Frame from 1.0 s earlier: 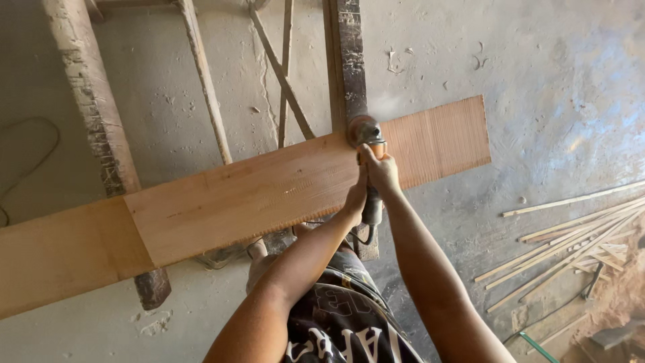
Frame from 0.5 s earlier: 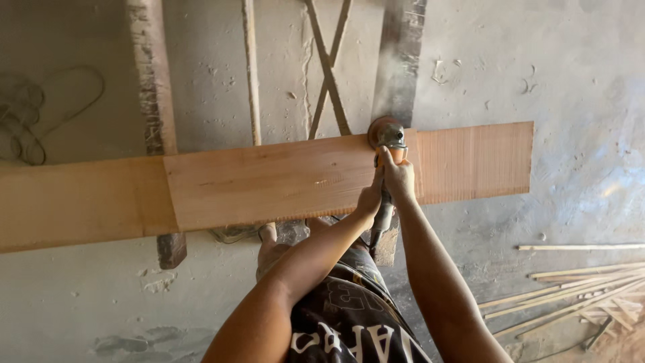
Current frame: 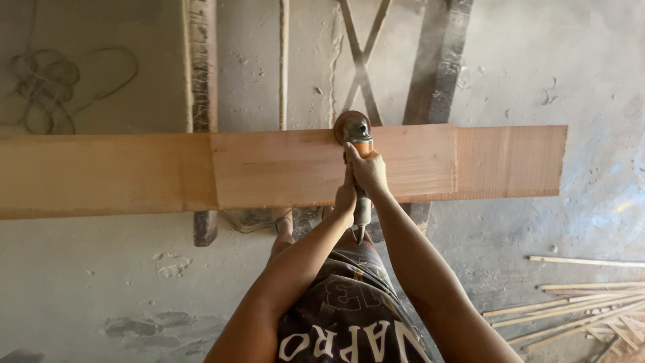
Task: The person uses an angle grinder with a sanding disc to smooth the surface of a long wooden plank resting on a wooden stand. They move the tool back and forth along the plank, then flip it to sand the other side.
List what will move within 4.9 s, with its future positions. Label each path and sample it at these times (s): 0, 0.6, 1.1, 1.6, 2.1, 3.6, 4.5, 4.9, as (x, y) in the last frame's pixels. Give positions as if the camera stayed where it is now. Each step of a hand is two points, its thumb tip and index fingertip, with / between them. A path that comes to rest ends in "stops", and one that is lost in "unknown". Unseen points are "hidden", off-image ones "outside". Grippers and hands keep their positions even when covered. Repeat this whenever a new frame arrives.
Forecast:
orange and grey angle grinder: (360, 161) (267, 159) (339, 170) (313, 158) (284, 162) (445, 175) (407, 175) (338, 169)
left hand: (348, 165)/(369, 180) (253, 172)/(283, 175) (328, 181)/(353, 193) (301, 167)/(323, 173) (276, 176)/(296, 175) (435, 178)/(444, 198) (392, 177)/(405, 202) (324, 174)/(345, 186)
right hand: (348, 147)/(355, 160) (242, 159)/(266, 166) (320, 167)/(335, 179) (294, 148)/(307, 161) (260, 158)/(280, 166) (440, 162)/(440, 178) (398, 163)/(400, 178) (321, 156)/(330, 169)

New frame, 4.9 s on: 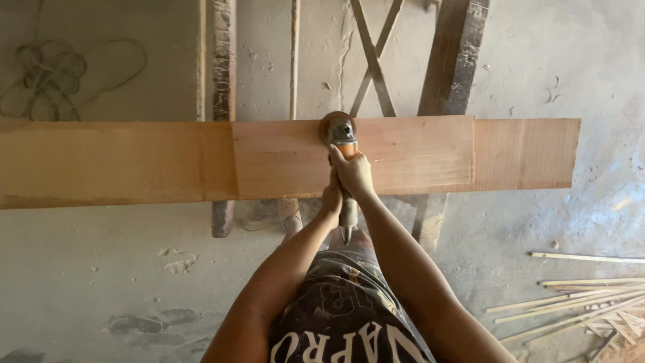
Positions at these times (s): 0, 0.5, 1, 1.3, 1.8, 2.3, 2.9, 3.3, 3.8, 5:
orange and grey angle grinder: (347, 161) (289, 161) (386, 167) (325, 170) (365, 182) (464, 185) (395, 175) (316, 168) (247, 171) (342, 191)
left hand: (332, 166)/(353, 179) (282, 176)/(299, 176) (371, 169)/(386, 196) (325, 186)/(341, 190) (358, 197)/(369, 202) (449, 191)/(456, 208) (384, 179)/(400, 194) (303, 174)/(329, 188) (238, 181)/(265, 183) (332, 205)/(335, 202)
right hand: (331, 148)/(339, 161) (267, 160)/(289, 167) (373, 151)/(372, 165) (308, 171)/(320, 183) (359, 183)/(368, 190) (462, 174)/(457, 186) (385, 162)/(383, 175) (298, 157)/(307, 171) (220, 169)/(244, 179) (332, 193)/(342, 198)

